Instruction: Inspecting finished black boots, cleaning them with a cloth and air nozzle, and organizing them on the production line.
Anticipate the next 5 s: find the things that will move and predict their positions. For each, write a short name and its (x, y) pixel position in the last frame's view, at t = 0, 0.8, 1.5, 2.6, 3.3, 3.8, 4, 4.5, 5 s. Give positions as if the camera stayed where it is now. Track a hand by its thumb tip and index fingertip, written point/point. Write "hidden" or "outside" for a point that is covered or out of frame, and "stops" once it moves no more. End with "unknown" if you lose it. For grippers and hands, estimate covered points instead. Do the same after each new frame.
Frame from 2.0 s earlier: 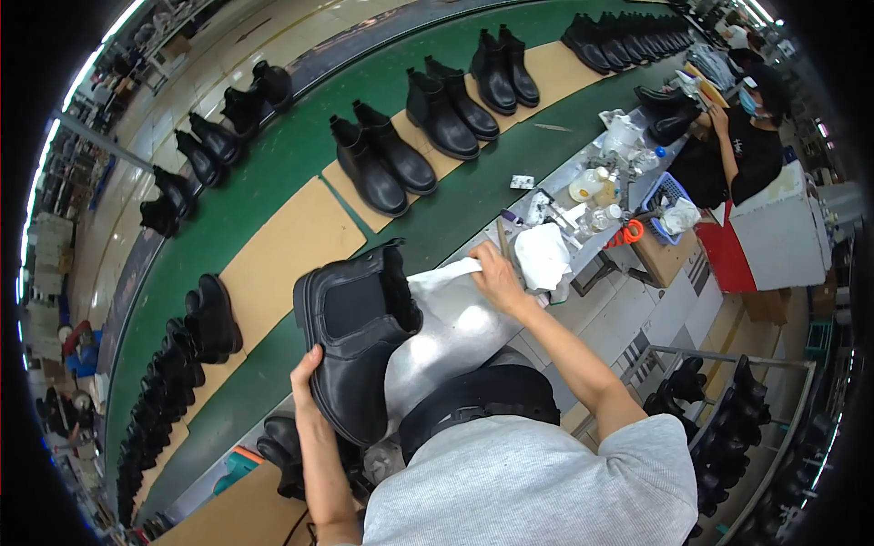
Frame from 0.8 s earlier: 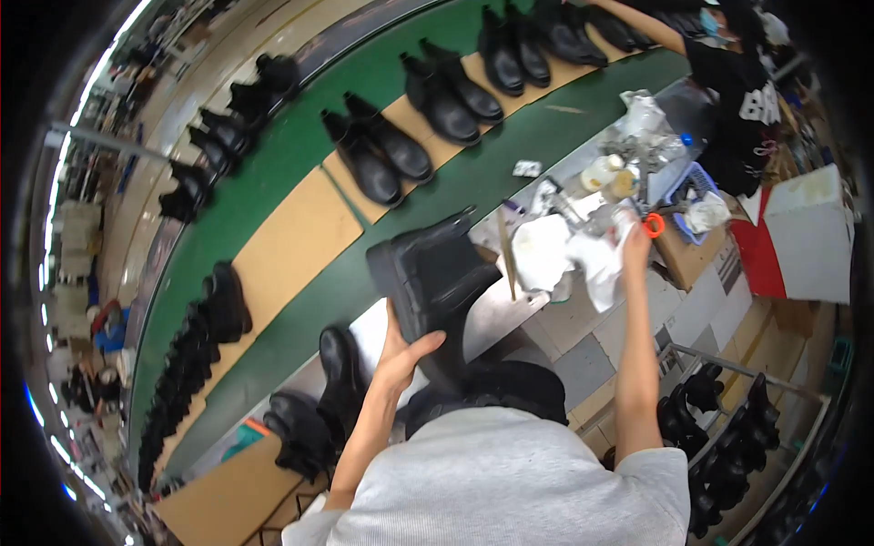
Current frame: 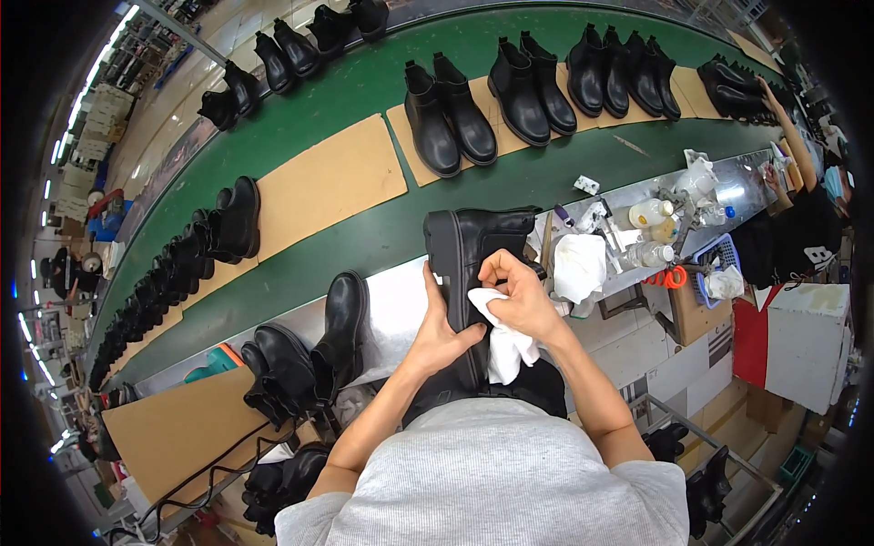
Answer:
black leather ankle boot: (471, 266) (450, 267) (404, 268) (462, 262) (479, 265) (475, 264) (479, 267) (456, 257) (447, 250)
large white cloth: (505, 341) (522, 301) (554, 251) (618, 275) (636, 288) (617, 298) (637, 277) (501, 325) (474, 313)
left hand: (481, 328)/(423, 266) (453, 315)/(401, 265) (407, 316)/(366, 274) (455, 311)/(417, 256) (466, 315)/(432, 254) (463, 314)/(425, 255) (475, 314)/(430, 252) (463, 319)/(409, 255) (455, 317)/(402, 258)
right hand: (480, 295)/(485, 278) (560, 250)/(555, 228) (588, 245)/(588, 237) (607, 284)/(609, 257) (654, 253)/(654, 241) (617, 275)/(630, 257) (658, 249)/(656, 238) (464, 293)/(472, 272) (454, 283)/(460, 269)

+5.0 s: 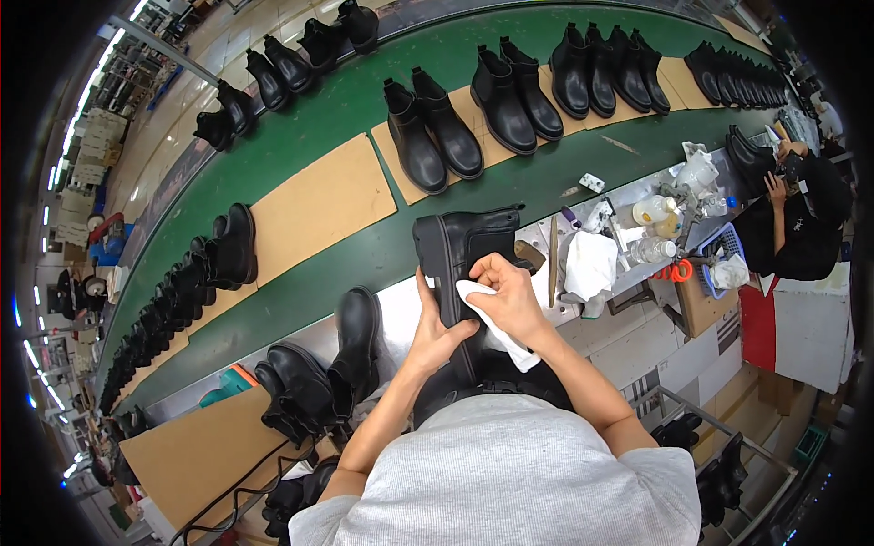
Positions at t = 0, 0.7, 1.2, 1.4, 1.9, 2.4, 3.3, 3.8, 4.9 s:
black leather ankle boot: (462, 262) (455, 263) (420, 279) (426, 277) (443, 273) (445, 269) (442, 273) (450, 268) (449, 264)
large white cloth: (500, 328) (480, 319) (518, 267) (540, 258) stops
small white cloth: (590, 263) (590, 263) (590, 263) (590, 263) (595, 248) (617, 253) (625, 224) (513, 318) (485, 312)
left hand: (474, 328)/(417, 272) (468, 328)/(413, 274) (431, 324)/(386, 285) (432, 320)/(388, 284) (448, 318)/(403, 274) (447, 317)/(402, 272) (454, 319)/(408, 272) (462, 321)/(406, 271) (462, 324)/(406, 272)
right hand: (472, 295)/(477, 281) (467, 287)/(472, 271) (540, 231)/(542, 218) (619, 236)/(620, 230) (578, 250)/(590, 252) (641, 221)/(641, 213) (662, 212)/(666, 209) (496, 290)/(485, 280) (468, 289)/(462, 277)

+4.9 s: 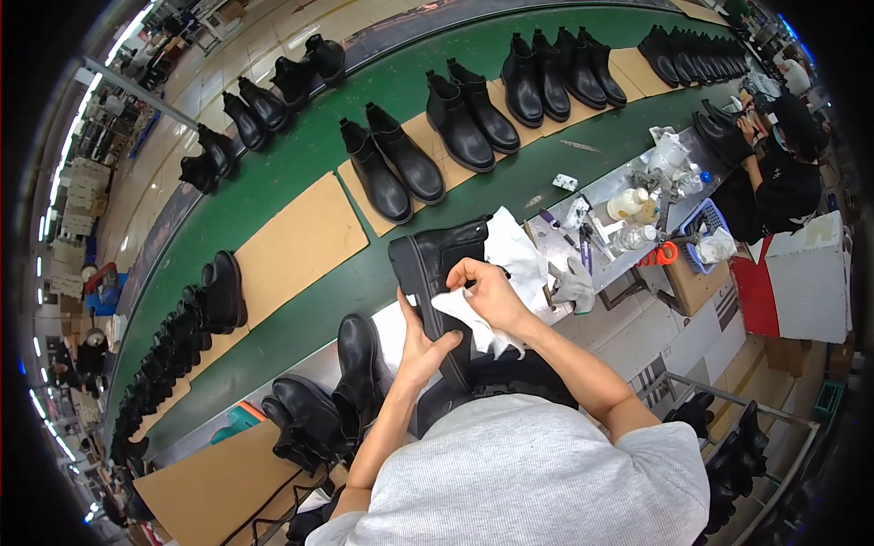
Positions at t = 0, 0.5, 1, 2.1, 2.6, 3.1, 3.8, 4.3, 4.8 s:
black leather ankle boot: (437, 280) (435, 267) (424, 270) (424, 284) (427, 285) (478, 313) (445, 314) (442, 303) (437, 281)
black leather ankle boot: (356, 371) (356, 371) (356, 371) (356, 371) (356, 371) (356, 371) (371, 377) (360, 357) (386, 328)
large white cloth: (516, 255) (516, 255) (516, 255) (516, 255) (545, 251) (537, 250) stops
small white cloth: (478, 322) (472, 319) (482, 332) (498, 300) (583, 236) (594, 231) stops
left hand: (457, 335)/(397, 292) (454, 337)/(397, 293) (448, 337)/(392, 295) (432, 334)/(384, 299) (434, 339)/(388, 302) (454, 389)/(459, 340) (347, 371)/(360, 373) (371, 337)/(380, 327) (352, 332)/(357, 323)
right hand: (458, 302)/(451, 290) (447, 288)/(446, 282) (446, 301)/(442, 290) (503, 284)/(512, 281) (574, 231)/(579, 228) (487, 269)/(465, 295) (451, 271)/(436, 294) (430, 268)/(410, 300) (435, 251)/(432, 256)

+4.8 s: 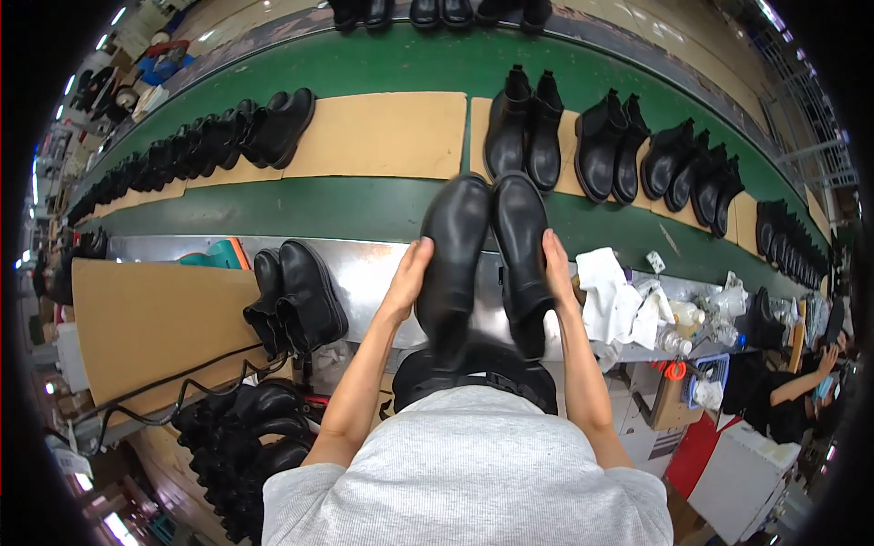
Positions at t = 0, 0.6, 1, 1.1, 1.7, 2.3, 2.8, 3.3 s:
black leather ankle boot: (523, 259) (517, 203) (496, 196) (497, 203) (489, 289) (527, 291) (485, 276) (457, 268)
black leather ankle boot: (449, 266) (448, 204) (446, 190) (446, 197) (433, 288) (414, 284) (410, 275) (409, 264)
left hand: (421, 249)/(422, 242) (420, 199)/(444, 209) (416, 207)/(432, 220) (419, 214)/(434, 225) (450, 273)/(405, 234) (410, 233)/(437, 217) (430, 249)/(398, 219) (439, 310)/(425, 309)
right hand: (544, 234)/(533, 236) (544, 208)/(518, 210) (523, 207)/(507, 218) (522, 216)/(505, 224) (468, 274)/(511, 235) (525, 236)/(495, 227) (482, 248)/(502, 239) (474, 303)/(477, 283)

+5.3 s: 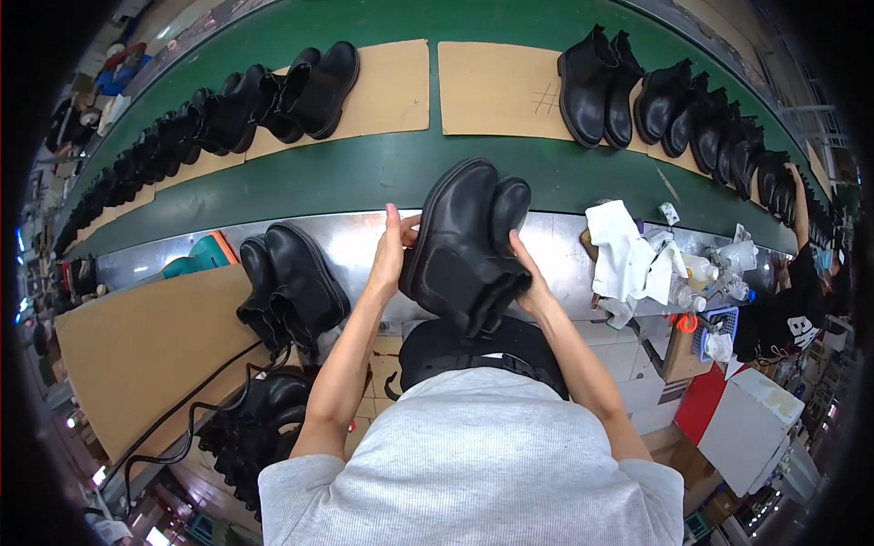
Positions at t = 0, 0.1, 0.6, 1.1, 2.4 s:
black leather ankle boot: (508, 239) (517, 220) (501, 235) (484, 226) (510, 226)
black leather ankle boot: (457, 250) (475, 245) (453, 241) (437, 235) (464, 225)
left hand: (389, 208)/(425, 224) (390, 201)/(436, 215) (429, 243)/(433, 244) (420, 244)/(428, 245) (439, 220)/(435, 226)
right hand: (518, 232)/(494, 235) (525, 225)/(489, 230) (527, 240)/(525, 236) (471, 280)/(472, 278) (530, 227)/(530, 224)

